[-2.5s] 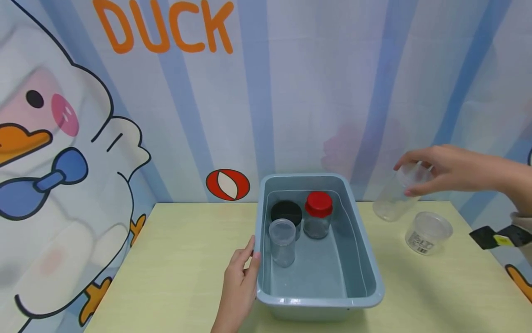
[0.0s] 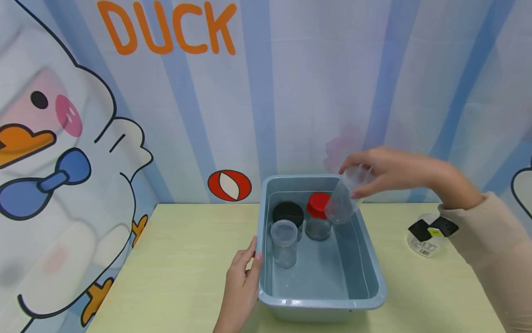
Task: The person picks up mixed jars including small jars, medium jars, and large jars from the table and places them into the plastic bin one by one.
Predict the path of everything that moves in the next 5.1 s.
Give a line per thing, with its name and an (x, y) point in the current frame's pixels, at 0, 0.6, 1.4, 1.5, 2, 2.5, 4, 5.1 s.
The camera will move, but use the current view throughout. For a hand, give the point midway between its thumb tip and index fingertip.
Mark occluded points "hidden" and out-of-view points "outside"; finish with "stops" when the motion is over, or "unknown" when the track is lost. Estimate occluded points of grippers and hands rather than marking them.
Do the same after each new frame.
tall narrow clear plastic jar: (348, 195) (333, 203) (320, 211) (319, 211) (315, 217) (312, 221) (308, 228) (307, 234)
right hand: (338, 184) (324, 193) (311, 201) (310, 202) (305, 207) (302, 211) (298, 218) (297, 225)

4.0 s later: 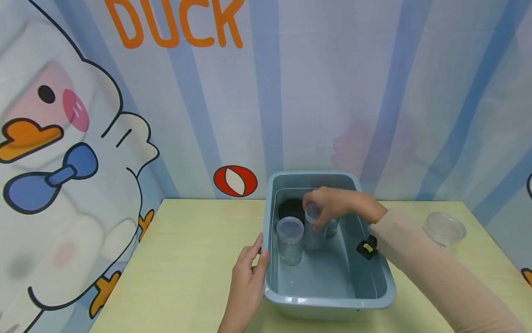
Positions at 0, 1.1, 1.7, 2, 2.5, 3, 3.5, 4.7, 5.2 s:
tall narrow clear plastic jar: (315, 227) (314, 233) (315, 234) (315, 236) stops
right hand: (304, 216) (304, 223) (304, 225) (304, 226) (305, 227) (304, 228) (305, 228) (309, 214) (314, 207)

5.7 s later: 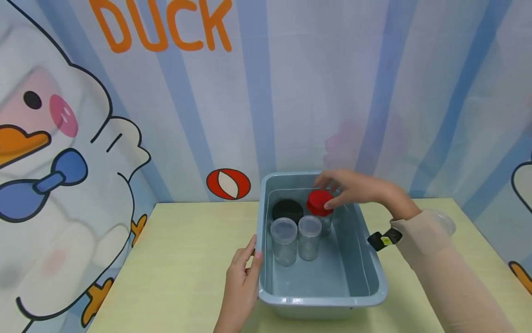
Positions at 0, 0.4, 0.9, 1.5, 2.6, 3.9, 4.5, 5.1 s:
right hand: (315, 195) (325, 189) (336, 185) (349, 183) (377, 193) (392, 203) (397, 204) (404, 209)

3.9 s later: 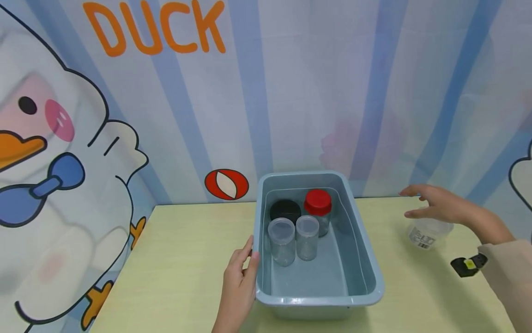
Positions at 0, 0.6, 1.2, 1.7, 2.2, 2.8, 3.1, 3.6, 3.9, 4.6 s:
right hand: (389, 201) (395, 202) (402, 206) (408, 208) (411, 212) (410, 213) (409, 214) (409, 215) (410, 215) (411, 210)

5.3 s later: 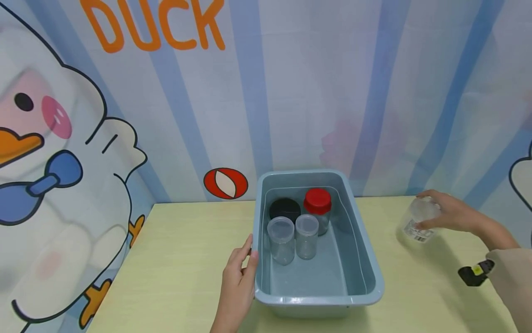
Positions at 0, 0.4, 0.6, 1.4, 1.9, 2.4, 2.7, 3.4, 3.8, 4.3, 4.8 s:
wide clear plastic jar with label: (421, 220) (420, 218) (419, 216) (418, 213) (417, 212) (412, 211) (411, 212) (411, 214) (412, 212) stops
right hand: (404, 206) (402, 204) (401, 203) (400, 202) (399, 201) (394, 201) (393, 201) stops

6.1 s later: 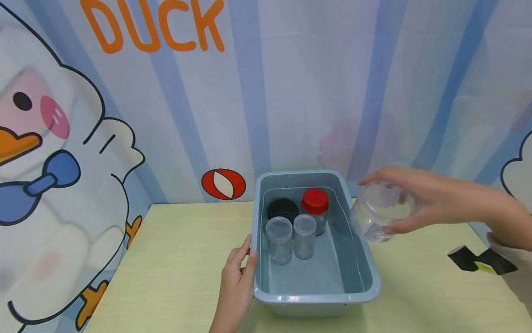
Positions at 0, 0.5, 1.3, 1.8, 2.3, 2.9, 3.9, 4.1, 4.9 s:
wide clear plastic jar with label: (381, 212) (350, 222) (331, 237) (322, 241) (313, 246) (310, 252) (304, 256) (302, 256) (298, 259)
right hand: (360, 203) (334, 217) (315, 234) (309, 237) (302, 243) (299, 249) (295, 251) (293, 251) (290, 253)

